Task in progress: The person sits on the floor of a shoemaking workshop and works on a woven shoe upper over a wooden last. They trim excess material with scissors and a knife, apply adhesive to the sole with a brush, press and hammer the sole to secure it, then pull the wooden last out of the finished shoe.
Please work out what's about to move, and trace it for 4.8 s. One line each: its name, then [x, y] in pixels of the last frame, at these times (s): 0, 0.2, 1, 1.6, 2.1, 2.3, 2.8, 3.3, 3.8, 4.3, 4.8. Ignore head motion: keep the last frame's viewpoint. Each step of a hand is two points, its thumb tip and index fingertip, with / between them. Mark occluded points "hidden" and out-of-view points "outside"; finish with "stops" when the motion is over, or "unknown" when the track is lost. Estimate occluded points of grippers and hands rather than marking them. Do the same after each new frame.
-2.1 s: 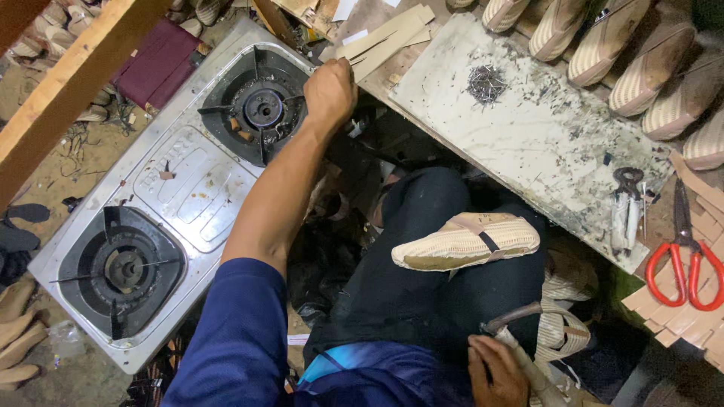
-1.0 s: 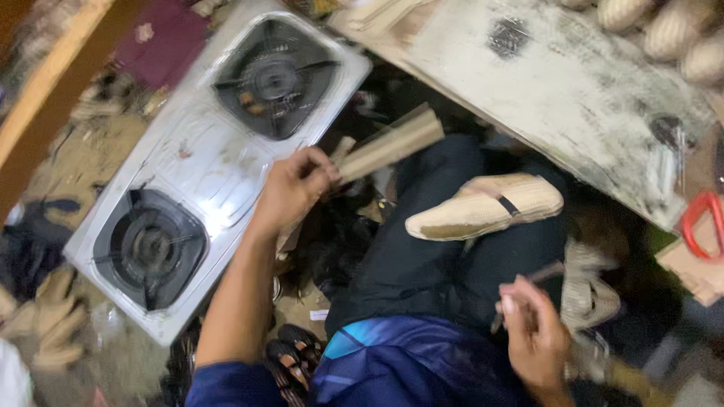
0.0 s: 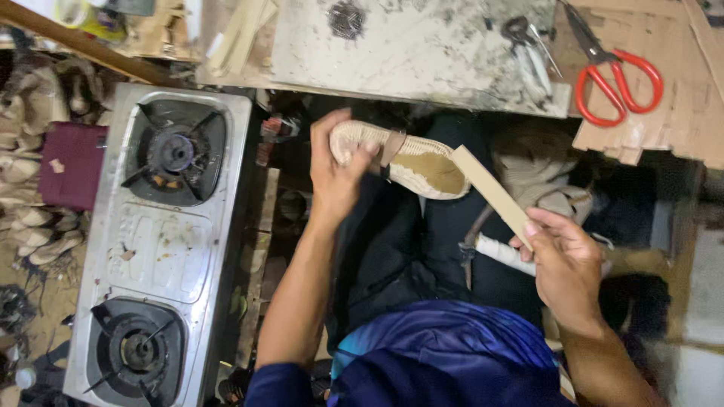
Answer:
woven shoe on a last: [400, 159] [397, 174] [398, 172] [410, 178] [418, 175] [415, 170] [417, 173] [417, 173] [422, 165] [437, 213] [404, 146]
tan cardboard strip: [494, 194] [423, 182] [402, 171] [419, 180] [426, 175] [418, 171] [424, 175] [425, 175] [436, 160] hidden hidden
hammer with white-wrapped handle: [500, 252] [500, 252] [500, 252] [480, 240] [554, 292] [449, 195] [538, 217] [530, 209] [421, 183] [472, 33] [487, 50]
left hand: [375, 149]/[350, 115] [343, 168]/[336, 147] [357, 165]/[346, 148] [367, 175]/[353, 163] [375, 173]/[361, 162] [374, 171]/[359, 162] [376, 172]/[361, 162] [375, 172]/[361, 162] [350, 158]/[363, 154] [401, 252]/[405, 216] [370, 188]/[365, 160]
right hand: [528, 229]/[525, 213] [472, 194]/[466, 184] [446, 171]/[439, 165] [477, 250]/[484, 216] [479, 240]/[485, 237] [440, 215]/[448, 208] [504, 222]/[501, 218] [513, 210]/[528, 196] [417, 201]/[423, 182] [480, 64]/[486, 22] [522, 132]/[532, 108]

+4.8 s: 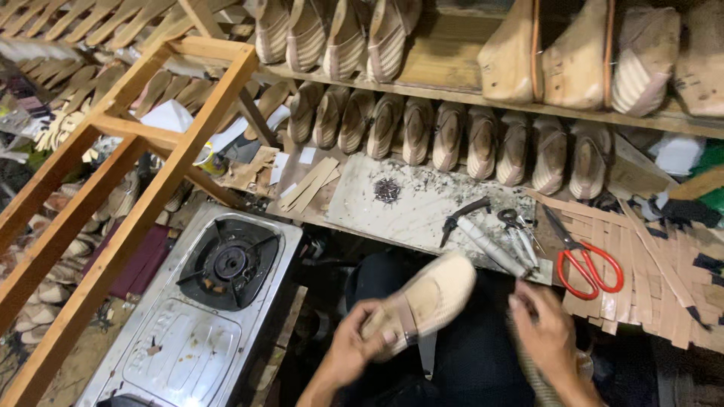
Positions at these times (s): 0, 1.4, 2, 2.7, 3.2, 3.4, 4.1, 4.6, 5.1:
woven shoe on a last: [421, 303] [455, 61] [455, 61] hidden hidden hidden hidden hidden hidden
wooden shoe last: [511, 57] [526, 83] [516, 154] [431, 314] [245, 201] [226, 211] [201, 274] [369, 272] [401, 333]
left hand: [391, 334]/[388, 308] [561, 40]/[535, 24] [496, 201]/[487, 139] [381, 337]/[396, 332] [232, 227]/[219, 220] [214, 232]/[198, 225] [183, 305]/[172, 302] [338, 317]/[327, 300] [348, 332]/[338, 305]
right hand: [512, 304]/[518, 286] [499, 389]/[499, 379] [503, 370]/[503, 360] [452, 314]/[446, 292] [464, 344]/[461, 328] [462, 345]/[460, 328] [450, 344]/[449, 327] [405, 338]/[410, 302] [424, 379]/[422, 332]

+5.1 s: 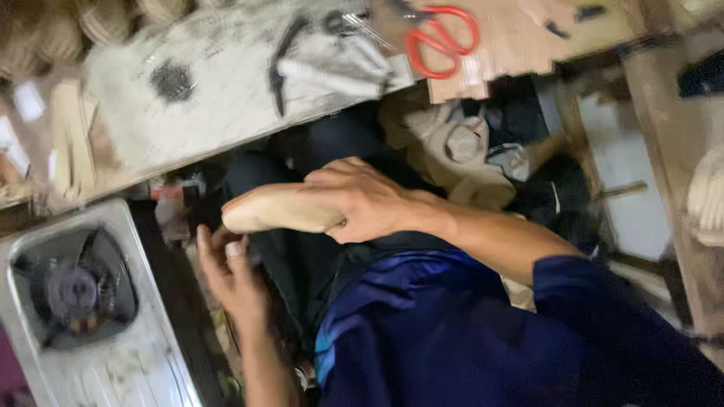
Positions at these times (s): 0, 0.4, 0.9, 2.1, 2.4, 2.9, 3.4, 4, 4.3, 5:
wooden shoe last: [288, 208] [289, 215] [299, 206] [318, 192] [298, 166] stops
woven shoe upper: hidden hidden hidden hidden [384, 100] [121, 153] [41, 255] [277, 204] [326, 206] [324, 158]
left hand: [234, 247]/[209, 228] [244, 231]/[232, 224] [245, 235]/[231, 228] [263, 218]/[250, 209] [346, 239]/[324, 210] [233, 214]/[219, 217] [122, 265]/[110, 271] [319, 234]/[295, 224] [284, 219]/[282, 203] [282, 180]/[285, 181]
right hand: [338, 230]/[307, 192] [321, 226]/[304, 197] [634, 194]/[670, 175] [626, 171]/[645, 160] [444, 188]/[446, 177] [361, 191]/[344, 172] [373, 210]/[358, 196] [365, 207]/[345, 198] [385, 196]/[373, 189] [399, 140]/[385, 115]

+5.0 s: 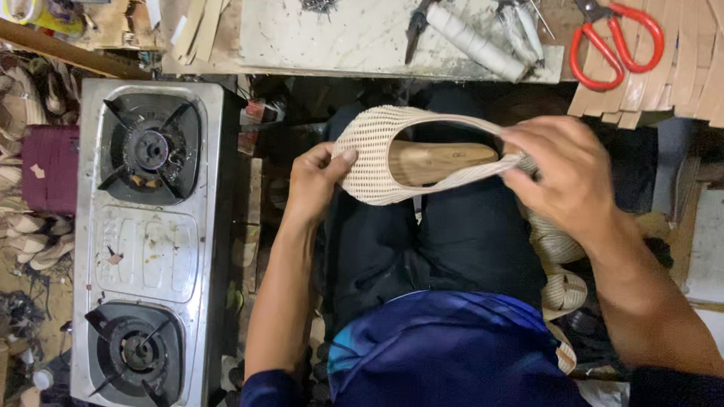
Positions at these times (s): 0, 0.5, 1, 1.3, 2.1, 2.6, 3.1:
wooden shoe last: [436, 162] [436, 161] [436, 161] [441, 170] [430, 211] [423, 289] [432, 270]
woven shoe upper: [407, 154] [411, 163] [412, 167] [418, 177] [413, 210] [438, 309] [428, 229]
left hand: [350, 157]/[352, 159] [346, 154]/[343, 162] [341, 152]/[339, 163] [348, 171]/[343, 177] [328, 211]/[324, 216] [366, 221]/[362, 220] [383, 249]/[371, 184]
right hand: [507, 172]/[508, 136] [492, 175]/[501, 145] [494, 169]/[508, 146] [502, 173]/[507, 151] [501, 216]/[498, 175] [480, 351]/[482, 329] [421, 261]/[424, 180]

